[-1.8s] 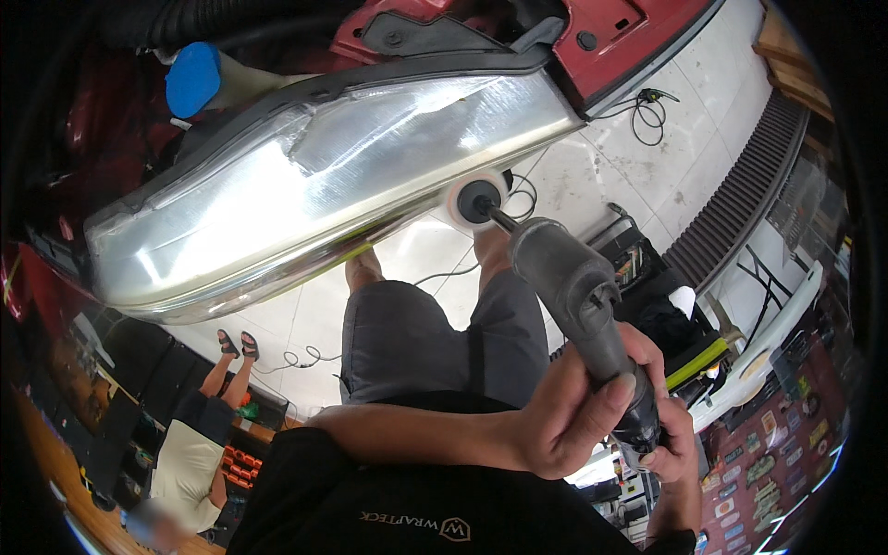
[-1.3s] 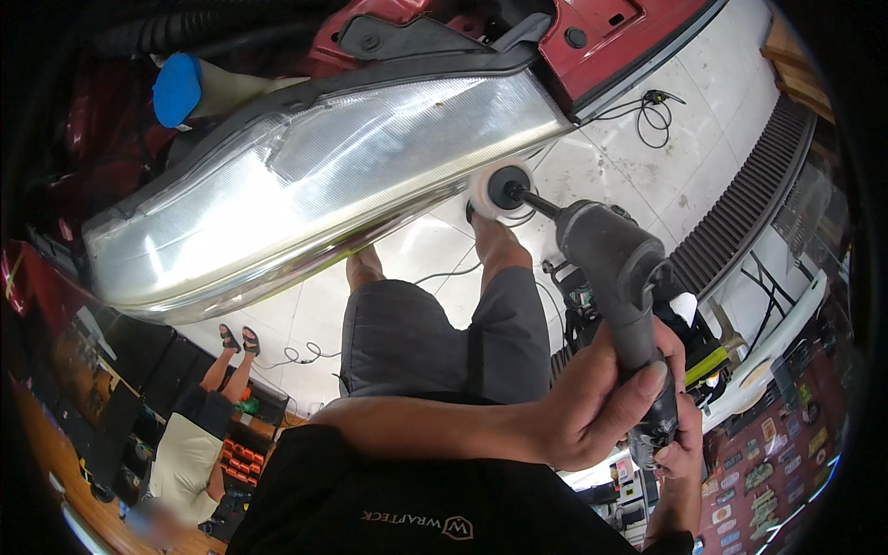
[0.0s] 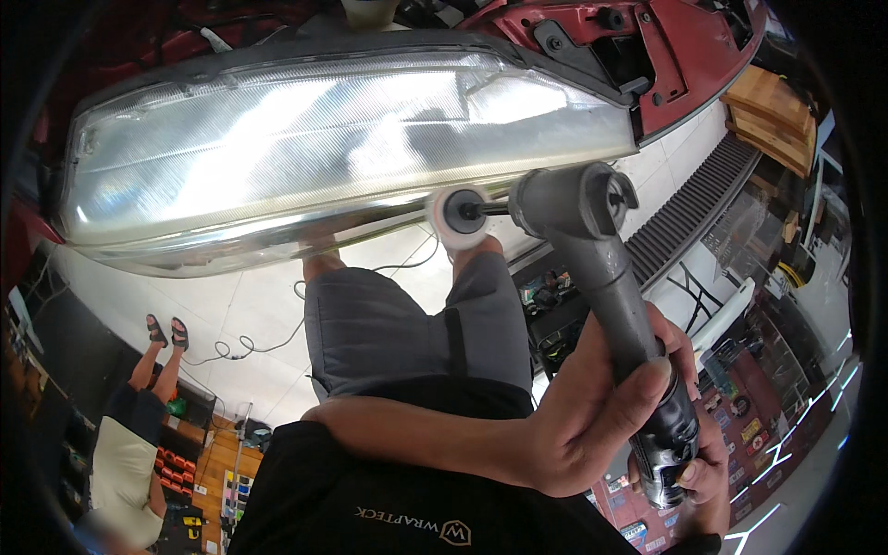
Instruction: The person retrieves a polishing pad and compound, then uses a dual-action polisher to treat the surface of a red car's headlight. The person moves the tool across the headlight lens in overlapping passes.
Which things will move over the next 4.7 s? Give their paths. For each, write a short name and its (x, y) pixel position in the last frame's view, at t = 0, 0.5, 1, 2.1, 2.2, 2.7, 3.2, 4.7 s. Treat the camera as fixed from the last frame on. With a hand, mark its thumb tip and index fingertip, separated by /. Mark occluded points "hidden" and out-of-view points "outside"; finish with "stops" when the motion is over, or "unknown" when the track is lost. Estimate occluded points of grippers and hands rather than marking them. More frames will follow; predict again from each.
grey and black polisher with small pad: (620, 308) (632, 301) (659, 297) (556, 341) (532, 336) (354, 344) (457, 363) (152, 354)
left hand: (649, 380)/(674, 329) (665, 363)/(687, 309) (683, 353)/(704, 301) (542, 443)/(606, 379) (504, 448)/(575, 385) (274, 476)/(319, 433) (388, 470)/(472, 430) (83, 434)/(85, 417)
right hand: (687, 473)/(643, 423) (714, 458)/(662, 415) (708, 477)/(656, 432) (642, 548)/(606, 478) (630, 549)/(593, 474) outside/(527, 510) outside/(549, 501) outside/(360, 537)

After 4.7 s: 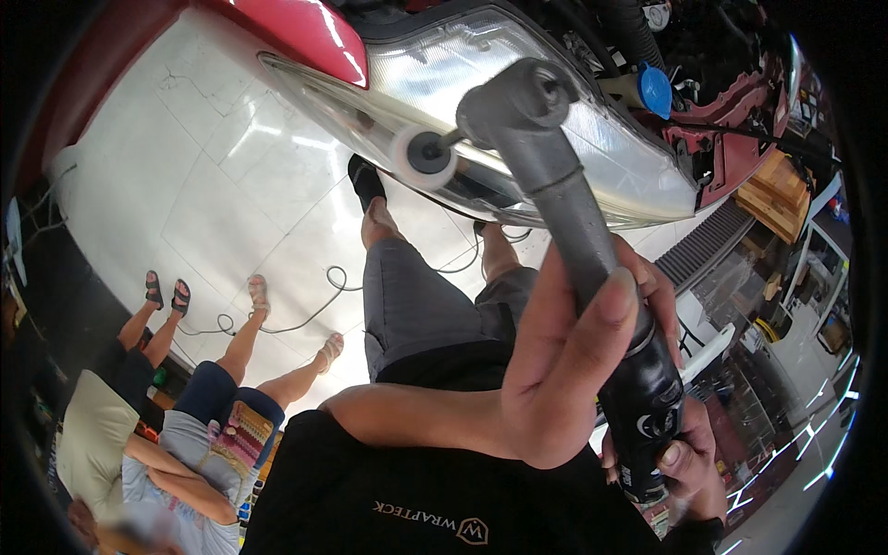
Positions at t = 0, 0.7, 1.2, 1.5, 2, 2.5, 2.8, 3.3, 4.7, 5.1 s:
grey and black polisher with small pad: (583, 250) (624, 274) (518, 262) (484, 293) (488, 325) (529, 331) (550, 336) (593, 334) (622, 327) (610, 330)
left hand: (626, 289)/(649, 267) (644, 307)/(666, 288) (509, 303)/(584, 271) (478, 332)/(557, 317) (510, 354)/(561, 342) (567, 370)/(595, 350) (591, 369)/(610, 352) (631, 357)/(636, 351) (665, 342)/(660, 340) (660, 341)/(663, 334)
right hand: (673, 454)/(619, 414) (681, 455)/(630, 422) (596, 480)/(581, 406) (570, 480)/(578, 399) (562, 459)/(568, 393) (570, 457)/(575, 398) (576, 454)/(580, 402) (606, 444)/(595, 402) (622, 428)/(617, 387) (625, 422)/(618, 383)

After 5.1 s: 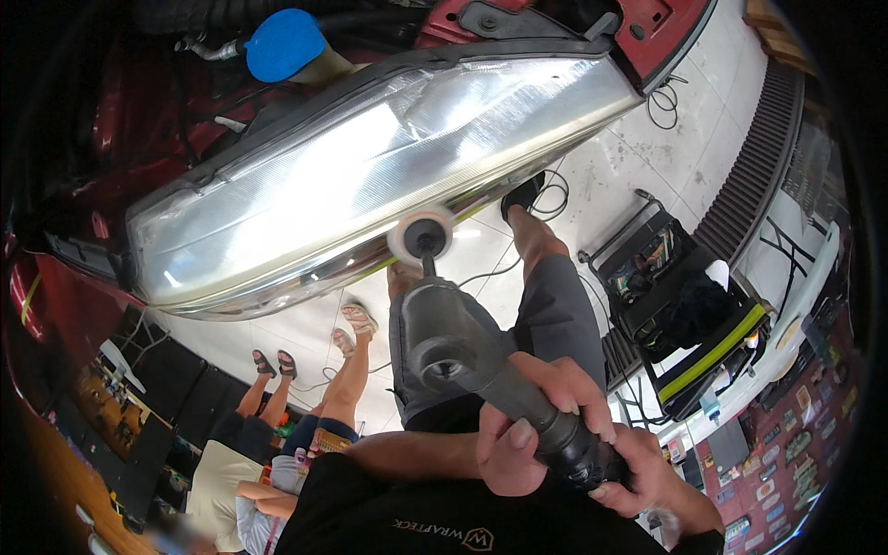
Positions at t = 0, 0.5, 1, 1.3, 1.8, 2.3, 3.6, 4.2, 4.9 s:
grey and black polisher with small pad: (499, 382) (568, 347) (637, 307) (658, 288) (673, 291) (680, 286) (619, 324) (524, 358) (335, 398)
left hand: (519, 427)/(563, 397) (601, 388)/(632, 365) (671, 337)/(686, 318) (691, 313)/(700, 298) (701, 324)/(708, 301) (711, 309)/(717, 295) (622, 378)/(648, 355) (474, 433)/(529, 404) (271, 454)/(306, 446)
right hand: (586, 493)/(585, 431) (625, 471)/(623, 410) (664, 443)/(657, 384) (677, 426)/(671, 363) (679, 410)/(671, 346) (686, 406)/(673, 349) (633, 455)/(627, 388) (573, 492)/(575, 427) outside/(474, 513)

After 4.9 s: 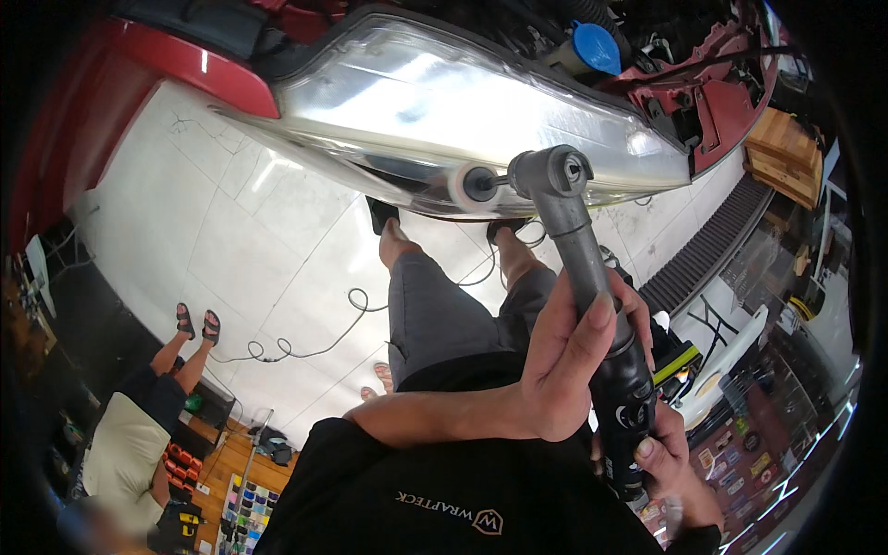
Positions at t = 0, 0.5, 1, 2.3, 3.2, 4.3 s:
grey and black polisher with small pad: (588, 280) (468, 241) (431, 228) (297, 285) (287, 282) (414, 421)
left hand: (599, 305)/(627, 293) (442, 264)/(509, 251) (379, 242)/(462, 230) (221, 304)/(291, 301) (214, 286)/(273, 296) (262, 281)/(369, 296)
right hand: (643, 447)/(607, 417) (577, 474)/(546, 424) (545, 487)/(521, 429) (393, 484)/(429, 396) (386, 476)/(429, 389) (555, 481)/(510, 391)

